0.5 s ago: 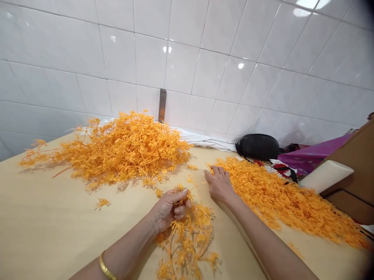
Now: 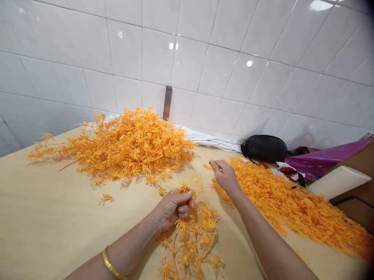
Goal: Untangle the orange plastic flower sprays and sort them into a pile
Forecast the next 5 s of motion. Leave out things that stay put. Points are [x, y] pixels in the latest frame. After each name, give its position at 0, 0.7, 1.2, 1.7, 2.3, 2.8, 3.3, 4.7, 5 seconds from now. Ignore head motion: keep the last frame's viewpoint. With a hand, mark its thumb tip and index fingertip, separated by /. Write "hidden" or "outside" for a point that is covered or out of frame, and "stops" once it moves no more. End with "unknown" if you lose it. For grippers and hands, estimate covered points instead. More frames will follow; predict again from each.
orange plastic flower spray: [192, 237] [180, 245] [183, 241] [180, 244] [181, 248] [182, 242] [187, 240] [182, 242] [187, 242]
left hand: [193, 192]/[191, 204] [202, 207]/[194, 207] [201, 204]/[198, 200] [204, 206]/[202, 210] [207, 213]/[204, 217] [199, 202]/[197, 206] [201, 199]/[197, 201] [198, 197]/[196, 204] [204, 198]/[201, 204]
right hand: [211, 163]/[207, 166] [243, 172]/[244, 175] [206, 186]/[210, 199] [238, 171]/[233, 176] [194, 191]/[200, 203] [231, 169]/[231, 179] [200, 187]/[204, 196] [207, 189]/[204, 192] [216, 184]/[210, 185]

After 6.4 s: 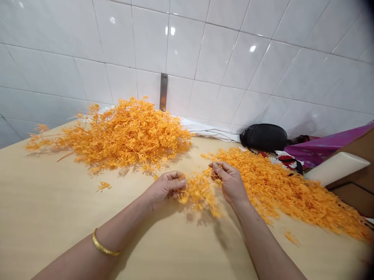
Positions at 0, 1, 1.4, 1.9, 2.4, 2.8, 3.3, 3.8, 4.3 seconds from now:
orange plastic flower spray: [199, 193] [190, 207] [164, 226] [189, 216] [170, 232] [184, 239] [199, 224] [198, 225] [192, 224]
left hand: [186, 180]/[181, 182] [162, 165]/[170, 170] [160, 164]/[167, 167] [177, 168]/[178, 169] [193, 190]/[195, 183] [195, 214]/[208, 213] [188, 187]/[195, 175] [197, 186]/[199, 187] [190, 178]/[191, 188]
right hand: [216, 164]/[214, 167] [220, 209]/[216, 210] [184, 242]/[172, 222] [203, 185]/[201, 198] unknown

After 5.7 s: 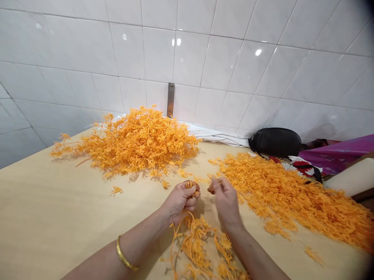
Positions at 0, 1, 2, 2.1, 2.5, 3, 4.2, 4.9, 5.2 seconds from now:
orange plastic flower spray: [200, 243] [206, 240] [208, 238] [207, 236] [207, 238] [208, 239] [203, 245] [201, 247] [200, 249]
left hand: [197, 190]/[195, 190] [201, 194]/[198, 199] [208, 204]/[201, 209] [208, 204]/[202, 209] [209, 209]/[203, 212] [206, 210]/[201, 214] [208, 204]/[203, 209] [207, 201]/[202, 202] [207, 205]/[202, 210]
right hand: [220, 177]/[220, 187] [239, 172]/[241, 177] [246, 178]/[248, 173] [244, 178]/[247, 170] [207, 182]/[205, 182] [243, 172]/[245, 172] [205, 186]/[206, 195] [212, 182]/[207, 191] [218, 180]/[220, 189]

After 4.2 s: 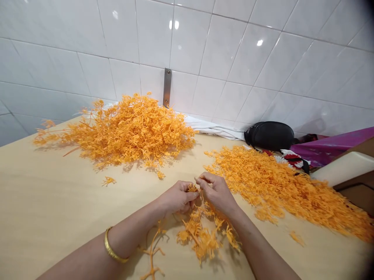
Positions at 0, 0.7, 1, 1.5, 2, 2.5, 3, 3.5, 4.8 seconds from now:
orange plastic flower spray: [198, 232] [195, 234] [194, 236] [197, 230] [202, 233] [198, 236] [199, 235] [194, 201] [191, 193]
left hand: [204, 194]/[198, 198] [202, 190]/[197, 192] [203, 195]/[198, 199] [189, 170]/[198, 189] [199, 199]/[198, 181] [201, 194]/[202, 189] [203, 187]/[202, 193] [190, 173]/[188, 178] [178, 165]/[179, 170]
right hand: [200, 177]/[202, 185] [208, 173]/[203, 181] [214, 170]/[215, 179] [207, 174]/[203, 168] [205, 177]/[202, 179] [205, 176]/[205, 181] [225, 163]/[225, 167] [222, 167]/[221, 167] [216, 170]/[219, 178]

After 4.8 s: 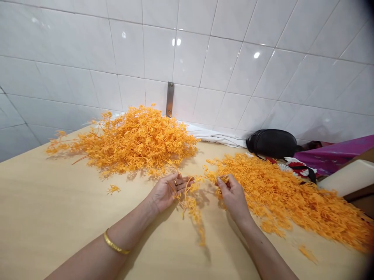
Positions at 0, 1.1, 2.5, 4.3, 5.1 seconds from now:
orange plastic flower spray: [194, 202] [208, 199] [183, 243] stops
left hand: [180, 174]/[182, 178] [233, 211]/[242, 220] [195, 199]/[188, 206] [192, 189]/[187, 199] [195, 194]/[187, 202]
right hand: [218, 178]/[221, 187] [219, 183]/[220, 184] [197, 187]/[201, 192] [242, 171]/[244, 174] [206, 183]/[212, 193]

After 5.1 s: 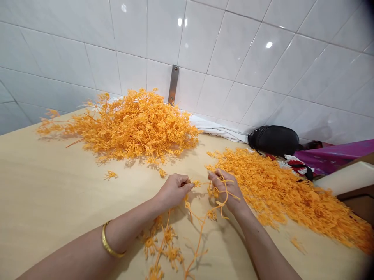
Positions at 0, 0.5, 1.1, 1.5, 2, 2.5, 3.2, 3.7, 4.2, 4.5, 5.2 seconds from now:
orange plastic flower spray: [182, 229] [181, 227] [182, 222] [181, 225] [184, 227] [184, 224] [186, 221] [185, 223] [182, 222] [180, 217] [185, 214]
left hand: [196, 185]/[187, 192] [192, 177]/[185, 187] [186, 171]/[181, 182] [188, 174]/[181, 184] [194, 179]/[186, 189] [189, 174]/[181, 184] [187, 172]/[182, 182] [193, 176]/[186, 186] [189, 174]/[182, 184] [180, 166]/[176, 174] [188, 172]/[180, 181]
right hand: [207, 174]/[213, 185] [233, 168]/[233, 167] [206, 188]/[210, 185] [211, 180]/[214, 186] [223, 173]/[226, 182] [236, 174]/[239, 166] [207, 176]/[201, 176] [218, 178]/[222, 188] [270, 179]/[274, 192] [240, 215]/[229, 206] [239, 173]/[237, 163]

